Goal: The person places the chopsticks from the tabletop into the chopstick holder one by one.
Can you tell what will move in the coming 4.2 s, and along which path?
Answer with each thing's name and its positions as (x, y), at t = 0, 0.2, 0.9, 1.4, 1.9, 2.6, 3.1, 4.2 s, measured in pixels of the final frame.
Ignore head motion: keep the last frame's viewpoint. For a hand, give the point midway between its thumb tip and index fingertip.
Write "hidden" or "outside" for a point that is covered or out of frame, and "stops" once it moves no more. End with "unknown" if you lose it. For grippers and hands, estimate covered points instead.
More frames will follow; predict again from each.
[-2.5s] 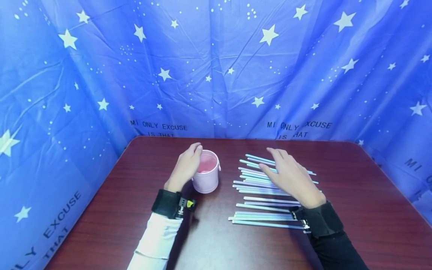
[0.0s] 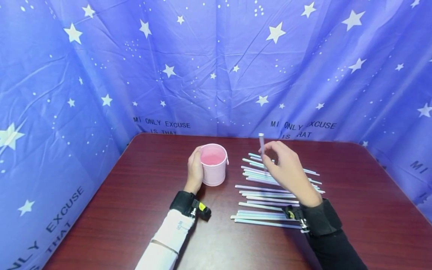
purple chopstick: (263, 156) (262, 150) (229, 155) stops
pale pink chopstick: (287, 202) (287, 202) (287, 202) (287, 202) (287, 201) (286, 202) (277, 185) (243, 154)
right hand: (265, 155) (266, 148) (259, 148) (252, 179) (260, 200) (258, 199) (255, 169) (265, 150)

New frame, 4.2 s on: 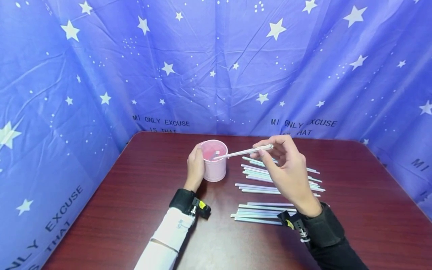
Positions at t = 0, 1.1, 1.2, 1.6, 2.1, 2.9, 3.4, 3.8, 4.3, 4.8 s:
pale pink chopstick: (243, 152) (230, 151) stops
purple chopstick: (277, 189) (277, 189) (277, 189) (276, 189) (278, 190) (272, 172) (264, 183) (264, 173) (265, 164) (270, 137)
light blue chopstick: (275, 223) (275, 223) (275, 223) (275, 223) (275, 223) (275, 223) (275, 218) (273, 204) (272, 193) (271, 193)
pale green chopstick: (271, 218) (271, 218) (271, 218) (271, 218) (271, 218) (271, 218) (271, 216) (269, 201) (269, 190) (268, 190)
right hand: (265, 149) (255, 184) (255, 186) (258, 191) (259, 189) (274, 163) (266, 171) (267, 162) (268, 155) (284, 136)

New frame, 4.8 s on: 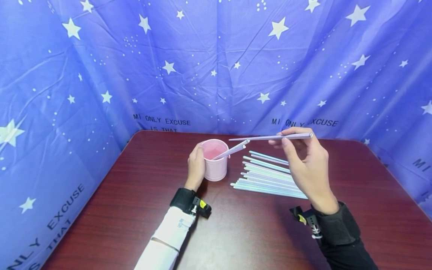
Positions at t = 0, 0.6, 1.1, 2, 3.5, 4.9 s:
purple chopstick: (271, 137) (230, 151) (230, 151) (230, 151) (230, 151) hidden
light blue chopstick: (273, 193) (273, 193) (273, 193) (273, 196) (267, 145) (230, 152)
right hand: (286, 136) (268, 143) (258, 174) (260, 195) (276, 145) (254, 190)

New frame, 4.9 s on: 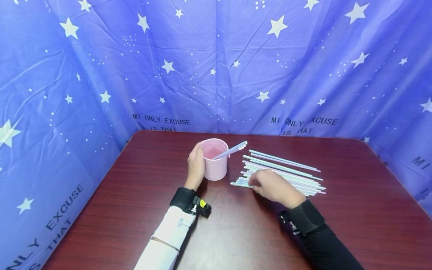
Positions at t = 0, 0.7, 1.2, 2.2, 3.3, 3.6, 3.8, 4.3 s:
pale green chopstick: (270, 189) (271, 195) (269, 183) (268, 145) (225, 156) stops
right hand: (254, 188) (256, 194) (259, 177) (280, 143) (252, 154) (253, 161) (252, 176) (255, 190)

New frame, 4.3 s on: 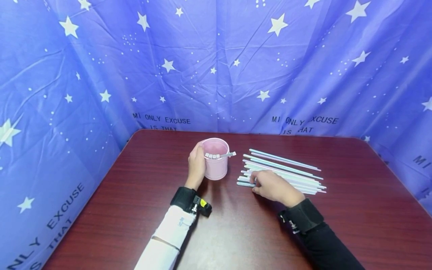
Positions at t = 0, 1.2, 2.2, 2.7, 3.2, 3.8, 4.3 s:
light blue chopstick: (276, 188) (263, 158) (232, 146) stops
purple chopstick: (280, 185) (280, 185) (280, 185) (280, 185) (279, 189) (272, 192) (264, 166)
right hand: (256, 189) (268, 148) (261, 147) (256, 165) (257, 188) (255, 184) (265, 153)

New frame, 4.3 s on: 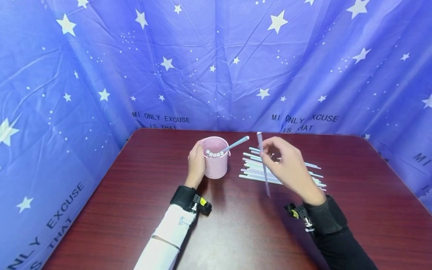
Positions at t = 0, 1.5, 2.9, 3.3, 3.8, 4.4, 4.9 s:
purple chopstick: (264, 164) (233, 139) stops
pale green chopstick: (279, 182) (279, 182) (281, 199) (271, 182) (268, 155) (263, 142) (226, 134)
right hand: (265, 152) (256, 149) (260, 191) (257, 170) (278, 141) (283, 137) (272, 140)

